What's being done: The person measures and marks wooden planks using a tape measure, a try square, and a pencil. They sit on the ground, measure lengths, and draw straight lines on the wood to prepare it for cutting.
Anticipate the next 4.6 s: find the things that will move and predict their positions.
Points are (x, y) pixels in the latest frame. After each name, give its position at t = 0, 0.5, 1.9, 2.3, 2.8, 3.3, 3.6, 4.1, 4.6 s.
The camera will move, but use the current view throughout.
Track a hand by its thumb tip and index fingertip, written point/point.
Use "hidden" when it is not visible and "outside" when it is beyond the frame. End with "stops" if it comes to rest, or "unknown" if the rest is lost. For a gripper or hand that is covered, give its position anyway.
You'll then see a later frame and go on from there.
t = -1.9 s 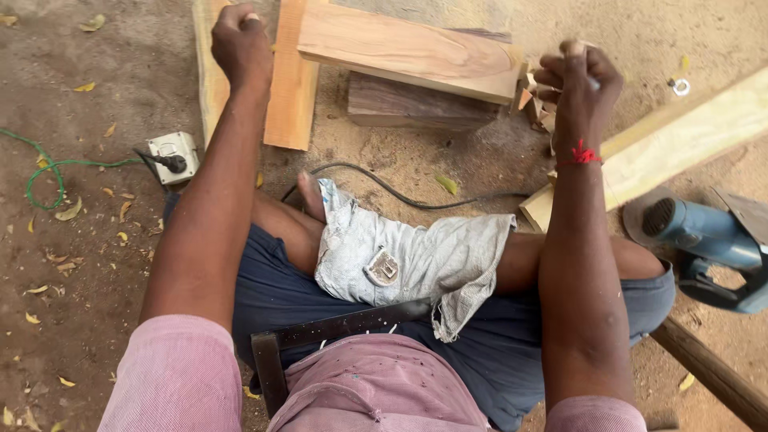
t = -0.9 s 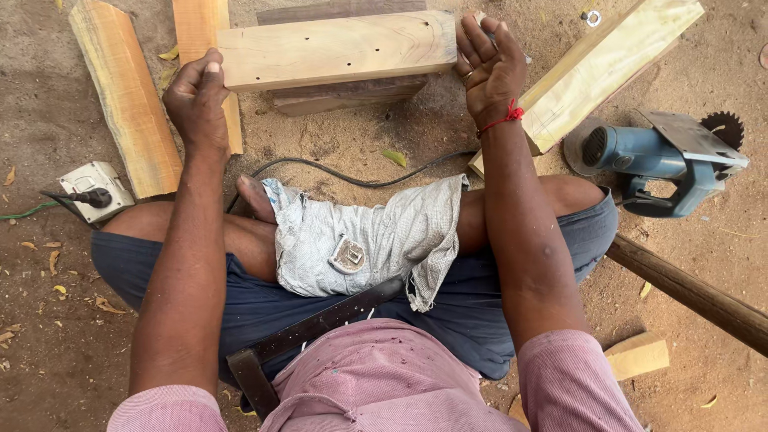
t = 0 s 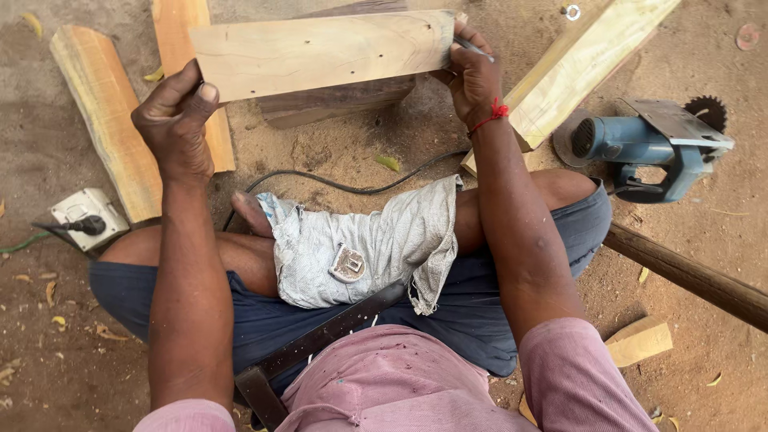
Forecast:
pale wooden block with holes: (324, 54) (307, 50) (320, 46) stops
blue and silver tape measure: (348, 264) (348, 264) (309, 64) (331, 62) (366, 73) (358, 97) (368, 86) (279, 42) (242, 41)
grey pencil: (475, 50) (444, 47) (384, 59) (386, 69) (406, 64) (407, 61) (414, 58) outside (456, 11)
left hand: (207, 89)/(193, 66) (205, 86)/(204, 74) (270, 2)/(297, 25) (292, 13)/(313, 24) (380, 69)/(362, 68) (339, 48)/(352, 68) (398, 95)/(373, 63) (289, 50)/(273, 32) (258, 46)/(244, 41)
right hand: (453, 53)/(450, 25) (436, 35)/(439, 16) (353, 90)/(344, 43) (358, 73)/(345, 51) (381, 50)/(375, 74) (373, 78)/(370, 66) (383, 62)/(385, 56) outside (426, 10)/(445, 1)

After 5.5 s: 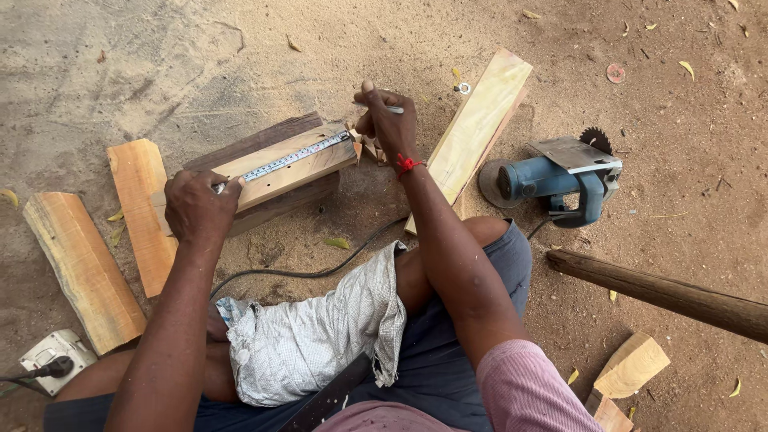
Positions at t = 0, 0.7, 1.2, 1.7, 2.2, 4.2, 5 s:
blue and silver tape measure: (220, 187) (226, 192) (226, 192) (229, 193) (231, 192) (321, 363) (321, 363)
dark metal try square: (324, 402) (324, 402) (324, 402) (324, 402) (324, 402) (324, 402) (160, 161)
grey pencil: (385, 108) (380, 127) (373, 123) (370, 126) (362, 132) (365, 131) (367, 150)
left hand: (243, 183)/(224, 186) (246, 184)/(226, 189) (243, 183)/(226, 186) (245, 183)/(229, 187) (245, 183)/(230, 186) outside (258, 240)/(227, 190)
right hand: (367, 87)/(359, 102) (355, 134)/(352, 136) (350, 136)/(351, 132) (353, 139)/(351, 133) (343, 142)/(339, 140) (350, 128)/(354, 125) (341, 143)/(338, 136)

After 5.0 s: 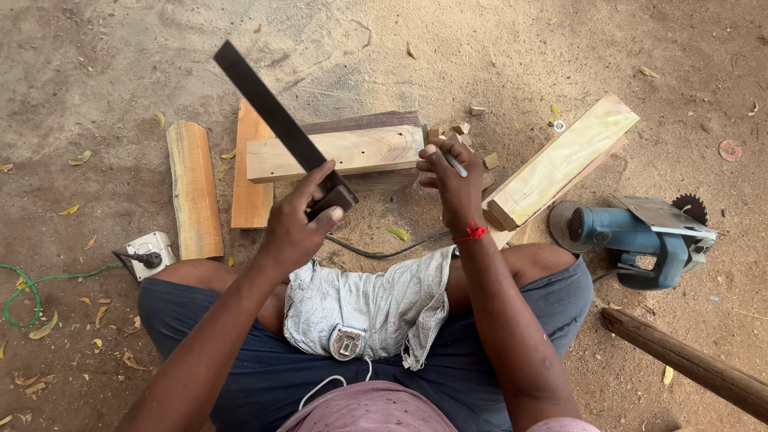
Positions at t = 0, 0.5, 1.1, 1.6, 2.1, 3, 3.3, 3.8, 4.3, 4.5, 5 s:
dark metal try square: (286, 126) (382, 125) (390, 117) (397, 114) stops
grey pencil: (452, 162) (426, 202) (429, 197) stops
left hand: (339, 211)/(328, 162) (397, 186)/(399, 148) (395, 139)/(381, 111) (396, 147)/(389, 122) (411, 189)/(399, 129) (394, 159)/(396, 121) (386, 159)/(396, 121) (391, 184)/(398, 130) (393, 187)/(399, 132) (390, 192)/(401, 131) (398, 201)/(408, 135)
right hand: (431, 149)/(430, 145) (408, 182)/(404, 189) (412, 179)/(411, 184) (410, 180)/(408, 181) (409, 183)/(410, 183) (412, 182)/(410, 184) stops

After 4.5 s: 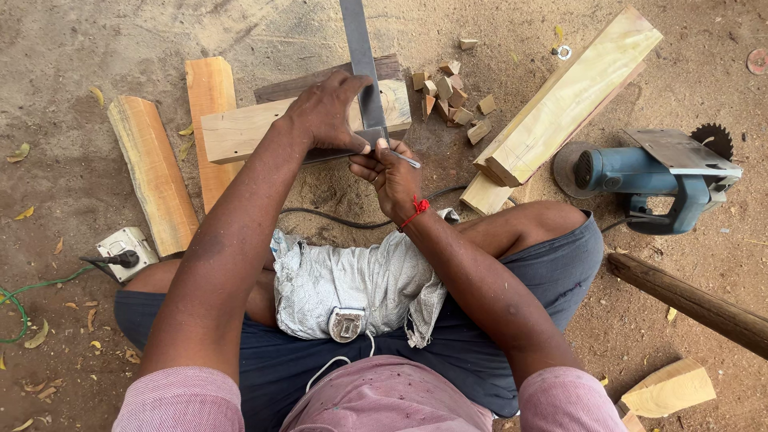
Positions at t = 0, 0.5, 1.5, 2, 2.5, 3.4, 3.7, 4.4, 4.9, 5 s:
dark metal try square: (362, 62) (363, 61) (375, 65) (374, 67) (369, 68) (370, 74) (370, 77) (357, 92) (351, 123) (350, 122)
grey pencil: (403, 157) (405, 155) (459, 144) (426, 108) (415, 103) (408, 99) (427, 154) (443, 142) (453, 111) (449, 117)
left hand: (359, 157)/(365, 81) (369, 167)/(373, 85) (378, 166)/(389, 105) (375, 168)/(390, 103) (372, 170)/(383, 104) (367, 165)/(379, 99) (368, 166)/(379, 103) (387, 155)/(376, 110) (374, 136)/(365, 107) (373, 133)/(365, 109)
right hand: (381, 142)/(376, 142) (385, 139)/(381, 140) (443, 111)/(428, 105) (409, 99)/(406, 91) (404, 100)/(402, 99) (393, 92)/(393, 92) (415, 141)/(413, 143) (419, 142)/(414, 147) (435, 106)/(437, 112) (432, 109)/(435, 109)

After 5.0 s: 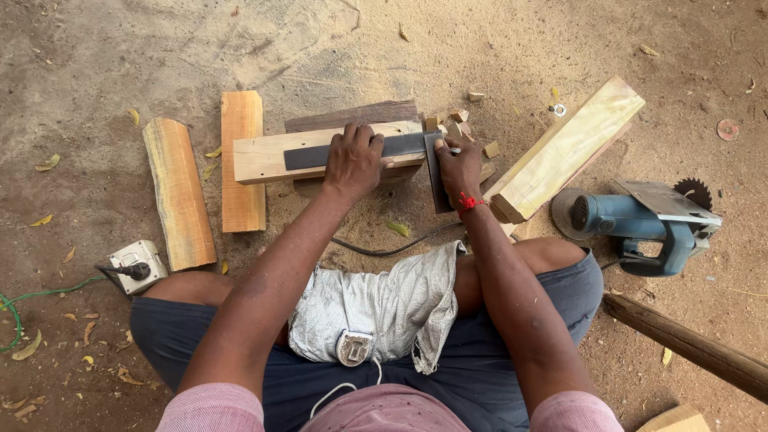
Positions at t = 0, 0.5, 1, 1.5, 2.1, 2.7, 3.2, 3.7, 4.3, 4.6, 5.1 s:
grey pencil: (451, 150) (455, 154) (455, 151) (436, 111) (411, 113) (461, 148) (456, 150) (457, 144) (458, 146) (462, 146) (480, 132)
left hand: (382, 161)/(376, 140) (386, 158)/(378, 146) (372, 153)/(376, 141) (379, 149)/(379, 140) (381, 146)/(380, 139) (379, 145)/(379, 137) (381, 128)/(381, 132) (388, 133)/(388, 131) stops
right hand: (437, 142)/(438, 143) (439, 146)/(438, 142) (437, 143)/(438, 140) (423, 113)/(425, 115) (403, 116)/(408, 120) (447, 138)/(448, 140) (444, 143)/(442, 147) (443, 138)/(443, 141) (442, 136)/(442, 140) (446, 137)/(445, 142) (471, 128)/(468, 124)

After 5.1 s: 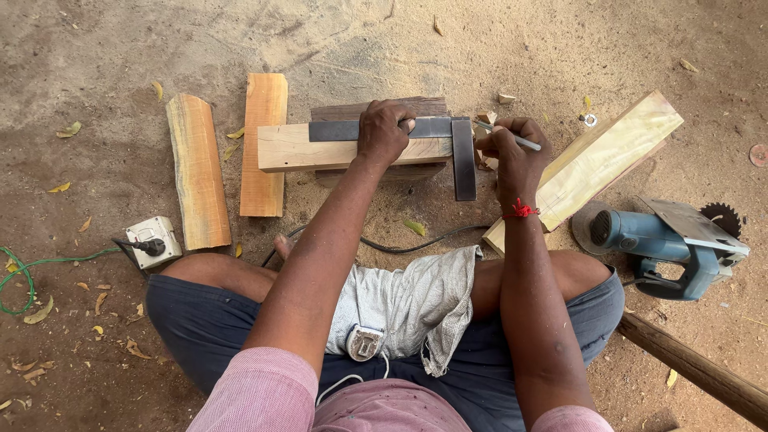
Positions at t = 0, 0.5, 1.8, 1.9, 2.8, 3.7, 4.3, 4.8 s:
grey pencil: (509, 136) (508, 136) (504, 135) (505, 134) (506, 137) (491, 137) (484, 136) (484, 155)
right hand: (500, 130)/(497, 125) (494, 133)/(488, 126) (489, 131)/(488, 128) (489, 133)/(490, 127) (489, 133)/(490, 126) (469, 133)/(470, 133) (465, 131)/(466, 131) (468, 141)/(465, 147)

